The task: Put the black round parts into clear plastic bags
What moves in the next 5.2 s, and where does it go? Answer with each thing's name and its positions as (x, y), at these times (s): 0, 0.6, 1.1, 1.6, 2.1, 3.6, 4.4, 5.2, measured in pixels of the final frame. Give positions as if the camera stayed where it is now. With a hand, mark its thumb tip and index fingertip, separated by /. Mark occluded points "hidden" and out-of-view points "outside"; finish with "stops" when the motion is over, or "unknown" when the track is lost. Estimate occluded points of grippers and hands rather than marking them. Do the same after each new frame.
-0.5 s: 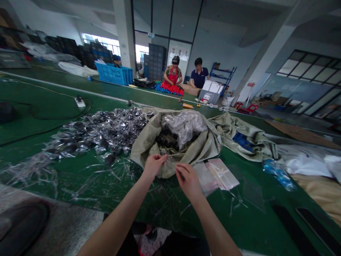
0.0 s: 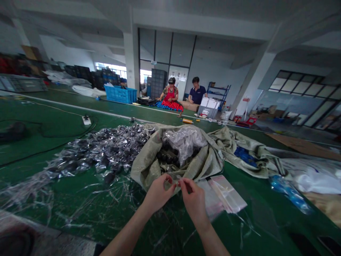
clear plastic bag: (175, 181) (171, 174) (142, 176) (144, 171) (156, 165) (166, 161) stops
black round part: hidden hidden hidden (161, 170) (178, 160) (175, 170) (174, 165) (174, 163)
left hand: (175, 184)/(172, 184) (162, 176)/(160, 187) (138, 181)/(137, 187) (145, 179)/(143, 185) (155, 172)/(153, 176) (169, 161)/(167, 166) (169, 162)/(166, 167) (170, 167)/(168, 168)
right hand: (182, 182)/(179, 182) (182, 181)/(180, 186) (165, 167)/(165, 164) (161, 177)/(160, 172) (177, 167)/(180, 160) (178, 176)/(173, 167) (174, 169)/(175, 162) (175, 167)/(176, 160)

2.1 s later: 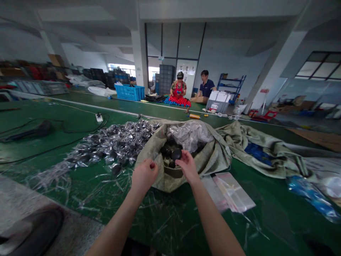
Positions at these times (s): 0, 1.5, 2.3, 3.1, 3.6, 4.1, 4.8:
clear plastic bag: (155, 159) (166, 155) (164, 152) (165, 154) (166, 153) (175, 160) (172, 163)
black round part: (177, 154) (175, 164) (175, 160) (174, 157) (175, 157) (175, 160) (172, 162)
left hand: (154, 164)/(153, 169) (169, 155)/(167, 160) (169, 156)/(166, 161) (170, 161)/(168, 162) (171, 159)/(170, 162) (170, 162)/(171, 165) (167, 167)/(168, 175)
right hand: (176, 161)/(179, 154) (178, 170)/(173, 161) (175, 163)/(176, 156) (176, 161)/(176, 154) (178, 164)/(175, 155) (181, 159)/(178, 158) (176, 156)/(177, 159)

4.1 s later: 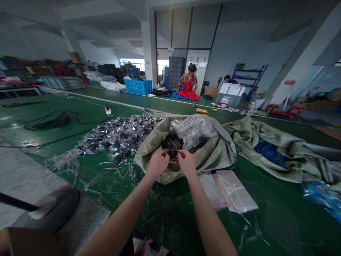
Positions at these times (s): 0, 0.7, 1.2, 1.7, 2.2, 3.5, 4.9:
clear plastic bag: (172, 153) (169, 156) (168, 163) (165, 167) (170, 168) (167, 162) (166, 165)
black round part: (173, 153) (168, 155) (169, 167) (165, 170) (169, 171) (168, 166) (167, 168)
left hand: (167, 155)/(168, 159) (163, 160)/(164, 168) (161, 159)/(163, 166) (158, 160)/(161, 165) (165, 167)/(167, 166) (162, 154)/(161, 159) (165, 159)/(167, 158)
right hand: (178, 153)/(175, 152) (173, 149)/(173, 153) (171, 150)/(173, 154) (171, 155)/(172, 158) (178, 152)/(175, 155) (173, 157)/(173, 159) (168, 158)/(164, 160)

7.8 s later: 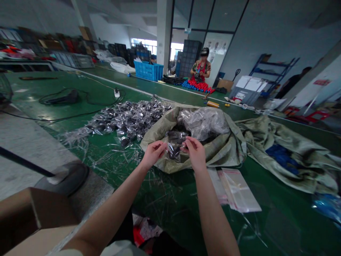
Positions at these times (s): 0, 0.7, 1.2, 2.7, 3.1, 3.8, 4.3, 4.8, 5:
clear plastic bag: (175, 147) (173, 147) (170, 151) (169, 147) (169, 147) (168, 146) (168, 147) (164, 148) (157, 135)
black round part: (174, 151) (173, 150) (172, 152) (170, 147) (170, 147) (170, 145) (170, 146) (165, 149) (157, 135)
left hand: (166, 144)/(166, 150) (165, 142)/(166, 141) (162, 145)/(163, 145) (164, 147)/(159, 153) (163, 147)/(159, 153) (163, 146)/(160, 152) (164, 148)/(161, 153) (160, 148)/(157, 155) (152, 132)/(153, 138)
right hand: (187, 140)/(186, 139) (180, 144)/(180, 143) (180, 147)/(180, 145) (187, 142)/(183, 142) (180, 147)/(180, 148) (179, 145)/(172, 141) (174, 148)/(171, 144) (171, 146)/(171, 147) (184, 142)/(182, 143)

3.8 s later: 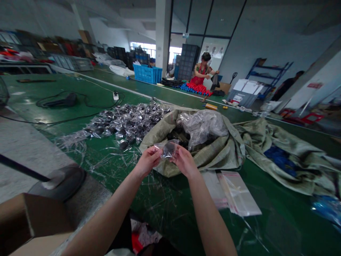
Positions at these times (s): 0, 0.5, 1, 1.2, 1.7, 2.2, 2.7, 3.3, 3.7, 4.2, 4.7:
clear plastic bag: (167, 149) (167, 151) (164, 151) (156, 138) (146, 114) hidden hidden hidden hidden hidden hidden
black round part: (169, 149) (169, 150) (164, 152) (156, 138) (146, 114) hidden hidden hidden hidden hidden hidden
clear plastic bag: hidden hidden hidden hidden (207, 185) (209, 186) (206, 184) (178, 173) (177, 171) (167, 164) (143, 153)
left hand: (162, 150)/(159, 155) (163, 152)/(160, 157) (159, 152)/(156, 159) (151, 136)/(152, 142) (148, 117)/(145, 118) (177, 154)/(178, 151) (184, 175)/(187, 172) (176, 165)/(170, 166) (176, 170)/(170, 164) (161, 168)/(158, 174) (140, 160)/(138, 163)
right hand: (178, 149)/(171, 144) (174, 152)/(171, 147) (171, 149)/(170, 151) (183, 145)/(181, 146) (201, 197)/(202, 197) (210, 197)/(209, 201) (208, 185)/(217, 189) (184, 192)/(189, 174) (187, 175)/(186, 178) (172, 173)/(173, 174) (176, 153)/(173, 149)

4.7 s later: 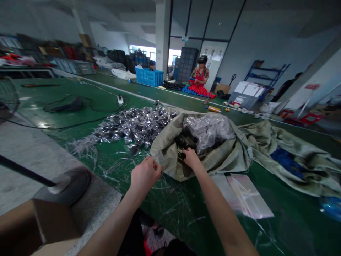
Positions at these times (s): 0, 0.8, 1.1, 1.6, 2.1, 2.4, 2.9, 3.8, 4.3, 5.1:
clear plastic bag: (158, 158) (170, 155) (171, 155) (163, 147) (158, 147) (163, 145) (173, 149) (176, 151) (180, 157) (184, 161)
black round part: (182, 155) (180, 159) (184, 162) (183, 163) (182, 163) (191, 158) (186, 152) (185, 155) (185, 156) (186, 161)
left hand: (156, 165)/(154, 168) (171, 159)/(171, 160) (171, 154)/(170, 157) (159, 147)/(163, 152) (163, 147)/(166, 151) (164, 148)/(165, 153) (177, 152)/(174, 158) (178, 151)/(176, 160) (179, 153)/(178, 162) (180, 158)/(179, 167)
right hand: (186, 157)/(183, 153) (181, 164)/(184, 160) (185, 167)/(184, 156) (183, 168)/(182, 159) (182, 168)/(180, 160) (189, 162)/(191, 155) (188, 154)/(187, 150) (186, 161)/(185, 150) (191, 157)/(189, 153) (189, 155)/(188, 157)

